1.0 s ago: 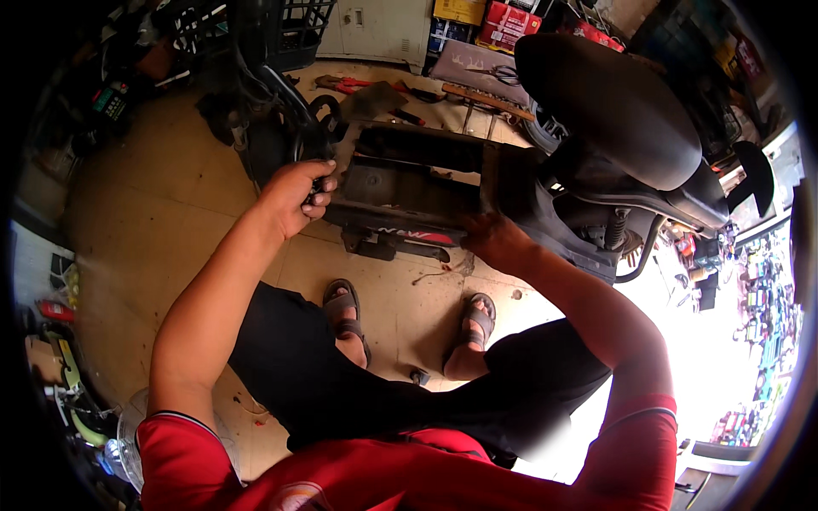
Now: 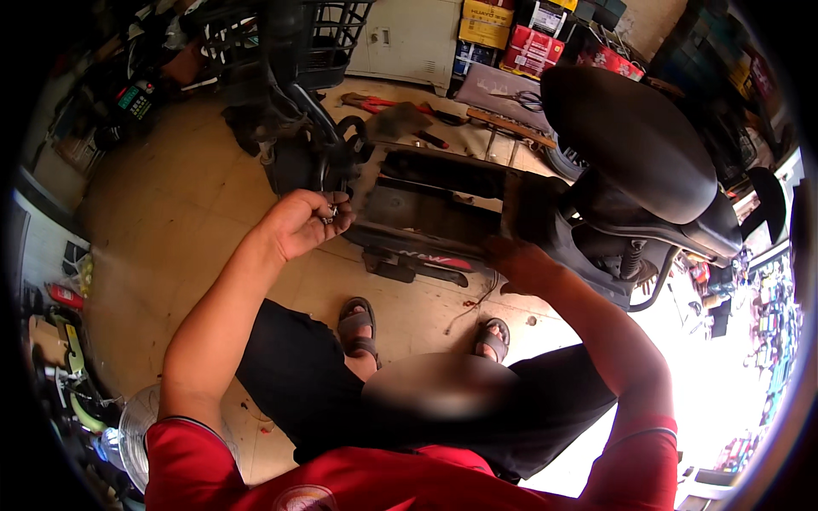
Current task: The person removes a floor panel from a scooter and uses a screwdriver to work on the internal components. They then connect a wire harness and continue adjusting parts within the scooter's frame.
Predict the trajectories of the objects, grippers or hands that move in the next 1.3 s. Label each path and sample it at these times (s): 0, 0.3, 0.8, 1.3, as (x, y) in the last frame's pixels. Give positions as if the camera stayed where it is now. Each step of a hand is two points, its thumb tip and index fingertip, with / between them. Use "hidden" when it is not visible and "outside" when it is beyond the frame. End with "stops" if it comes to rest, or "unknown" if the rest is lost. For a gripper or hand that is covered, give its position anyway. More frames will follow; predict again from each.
small metal screws: (330, 213) (332, 204) (350, 225) (517, 277)
left hand: (328, 213)/(343, 198) (326, 214)/(345, 193) (353, 218)/(365, 212) (497, 305)/(501, 300)
right hand: (500, 275)/(493, 261) (500, 278)/(494, 266) (468, 269)/(470, 246) (512, 276)/(478, 276)

